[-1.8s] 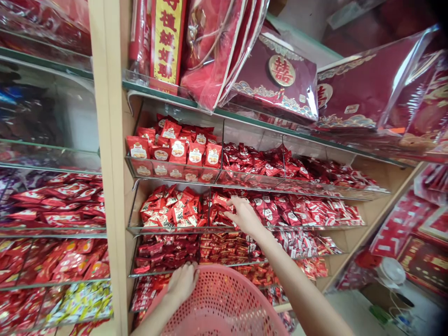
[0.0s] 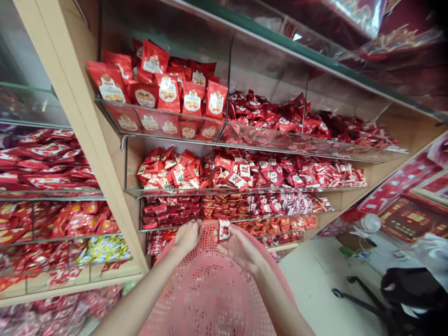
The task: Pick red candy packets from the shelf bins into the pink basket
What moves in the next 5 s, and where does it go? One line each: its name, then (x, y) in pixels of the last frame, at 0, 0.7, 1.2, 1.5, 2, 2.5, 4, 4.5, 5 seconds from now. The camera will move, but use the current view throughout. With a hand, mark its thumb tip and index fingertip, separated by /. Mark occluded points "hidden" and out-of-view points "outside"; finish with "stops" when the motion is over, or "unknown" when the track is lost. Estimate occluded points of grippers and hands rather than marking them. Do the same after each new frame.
pink perforated plastic basket: (214, 291) (215, 292) (216, 273) (216, 256) (219, 236) (218, 236) (221, 256) (218, 287) (218, 291)
red and white candy packet: (224, 230) (202, 264) (207, 263) stops
red and white candy packet: hidden (237, 181) (237, 181) (237, 181) (235, 181) (236, 181) (239, 214) (225, 262) (221, 264)
right hand: (227, 227)/(219, 226) (198, 264)/(202, 265) (213, 246)/(211, 245) (231, 195)/(230, 192) (241, 185)/(242, 196) (240, 185)/(240, 191) (250, 218)/(252, 222) (231, 256)/(234, 257) (225, 249)/(225, 254)

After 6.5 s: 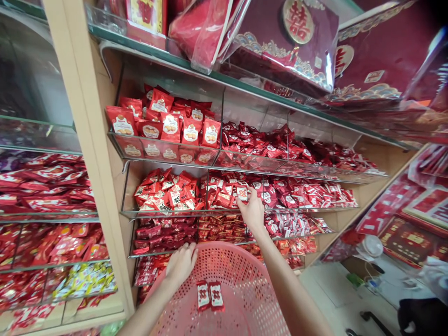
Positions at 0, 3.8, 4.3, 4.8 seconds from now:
pink perforated plastic basket: (218, 299) (216, 306) (216, 301) (216, 290)
red and white candy packet: (242, 194) (224, 298) stops
red and white candy packet: hidden hidden (217, 189) (229, 200)

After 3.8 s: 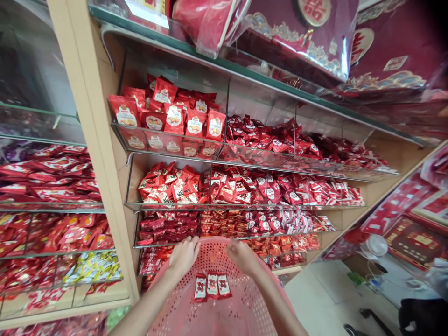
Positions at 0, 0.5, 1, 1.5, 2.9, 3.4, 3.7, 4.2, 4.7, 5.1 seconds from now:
pink perforated plastic basket: (217, 297) (218, 292) (217, 282) (220, 292) (219, 311) (219, 310) (220, 313) (220, 312) (220, 310) (221, 303)
red and white candy packet: hidden (220, 184) (232, 195) (212, 230) hidden hidden hidden (236, 294) (231, 295) (226, 297)

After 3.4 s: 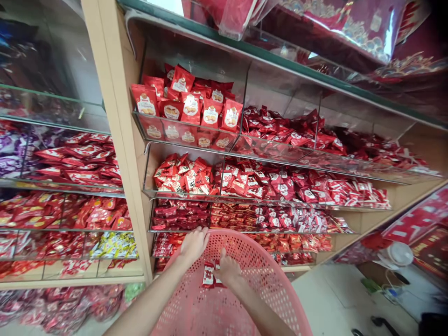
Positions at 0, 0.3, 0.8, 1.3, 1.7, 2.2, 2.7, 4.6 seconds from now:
pink perforated plastic basket: (225, 294) (226, 296) (226, 296) (226, 294) (228, 288) (225, 285) (226, 281) (226, 295)
red and white candy packet: hidden hidden (243, 282) (237, 283) (232, 285) stops
red and white candy packet: hidden hidden hidden hidden hidden (255, 190) (251, 184) (216, 269)

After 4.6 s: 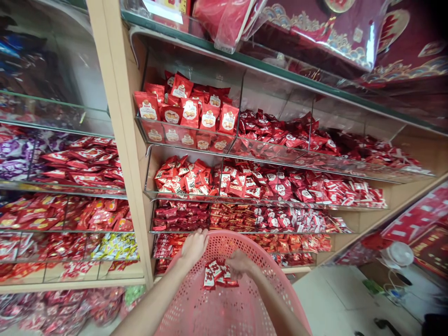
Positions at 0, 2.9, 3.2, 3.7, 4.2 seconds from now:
pink perforated plastic basket: (225, 294) (223, 275) (221, 273) (222, 278) (221, 284)
left hand: (207, 235)/(207, 233) (226, 231)/(233, 226) (219, 232)/(222, 223) (217, 231)/(220, 226) (216, 244)/(220, 232)
right hand: (225, 262)/(229, 269) (233, 228)/(238, 229) (234, 228)/(237, 229) (233, 231)/(237, 231) (233, 243)/(238, 239)

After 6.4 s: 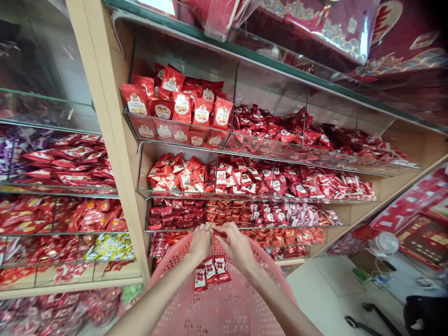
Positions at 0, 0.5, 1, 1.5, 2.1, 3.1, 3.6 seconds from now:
pink perforated plastic basket: (220, 293) (220, 293) (221, 295) (221, 294) (221, 291) (222, 279) (224, 288)
right hand: (219, 237)/(218, 232) (206, 268)/(196, 263) (193, 289)/(194, 269) (191, 292)/(195, 269) (191, 290)/(198, 266) (255, 189)/(255, 198) (261, 195)/(260, 197)

